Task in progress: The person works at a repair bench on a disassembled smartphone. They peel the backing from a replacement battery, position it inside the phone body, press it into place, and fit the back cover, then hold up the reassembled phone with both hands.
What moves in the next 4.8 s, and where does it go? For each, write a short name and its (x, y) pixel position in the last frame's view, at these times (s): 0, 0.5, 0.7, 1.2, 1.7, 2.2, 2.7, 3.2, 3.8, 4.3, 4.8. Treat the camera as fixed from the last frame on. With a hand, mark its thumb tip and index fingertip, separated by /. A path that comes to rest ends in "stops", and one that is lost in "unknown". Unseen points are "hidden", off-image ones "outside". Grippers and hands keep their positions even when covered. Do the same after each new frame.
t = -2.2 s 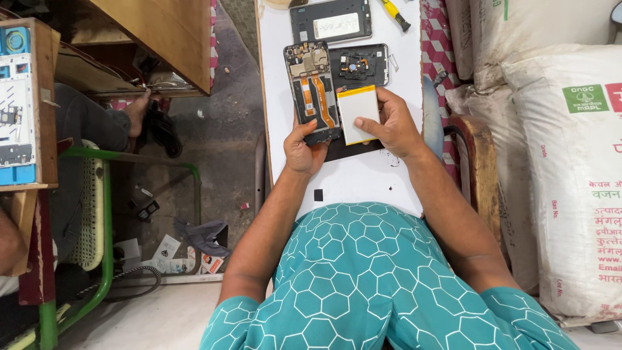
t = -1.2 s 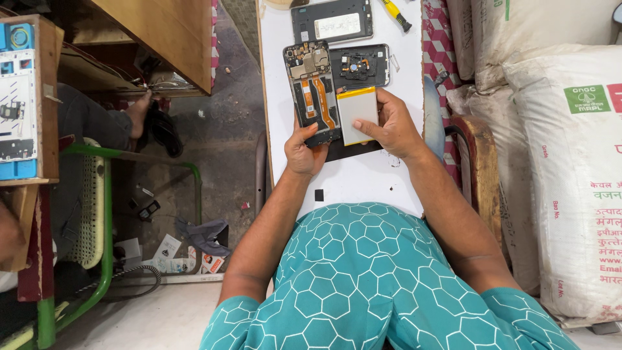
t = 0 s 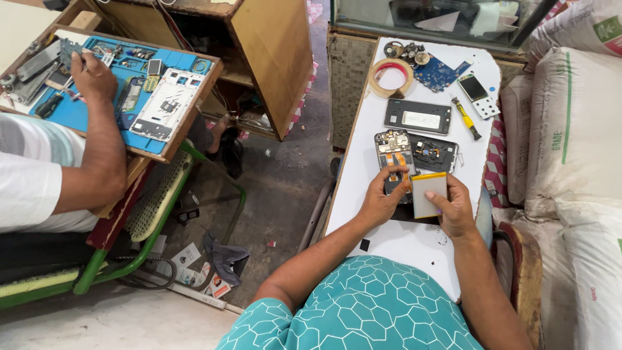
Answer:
silver battery with yellow edge: (430, 195) (420, 197) (416, 197) (414, 198) (416, 198) stops
left hand: (412, 184)/(409, 170) (405, 188)/(403, 180) (402, 187)/(401, 180) (399, 186)/(399, 182) (401, 184)/(401, 182) (403, 186)/(402, 187) (402, 184)/(401, 185) (403, 184)/(403, 186) (406, 189)/(404, 185) (405, 189)/(404, 188) (404, 191)/(402, 190)
right hand: (426, 191)/(425, 174) (415, 193)/(415, 175) (412, 192)/(411, 177) (409, 192)/(408, 178) (411, 193)/(410, 179) (414, 195)/(413, 179) (415, 195)/(414, 179) (416, 195)/(415, 179) (416, 195)/(413, 179) (415, 197)/(413, 181) (411, 201)/(411, 189)

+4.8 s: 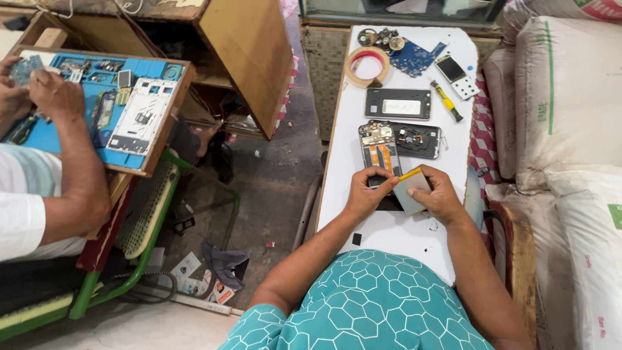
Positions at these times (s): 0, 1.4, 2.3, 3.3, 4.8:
silver battery with yellow edge: (412, 191) (410, 192) (411, 190) (398, 187) (402, 190)
left hand: (397, 180)/(395, 180) (393, 174)/(395, 180) (400, 184)/(395, 179) (394, 176)/(389, 186) (402, 176)/(401, 163)
right hand: (406, 190)/(404, 177) (405, 193)/(403, 181) (406, 183)/(408, 170) (412, 164)/(407, 167) (413, 173)/(412, 168)

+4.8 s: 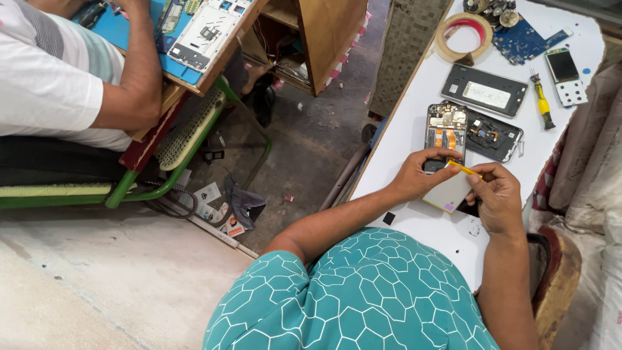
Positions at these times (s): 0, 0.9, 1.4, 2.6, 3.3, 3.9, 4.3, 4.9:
silver battery with yellow edge: (451, 187) (449, 185) (445, 189) (446, 201) stops
left hand: (457, 172)/(460, 158) (454, 169)/(452, 163) (452, 170)/(452, 168) (459, 187)/(460, 183) stops
right hand: (470, 172)/(470, 167) (468, 170)/(467, 167) (466, 173)/(467, 169) (469, 183)/(471, 172) stops

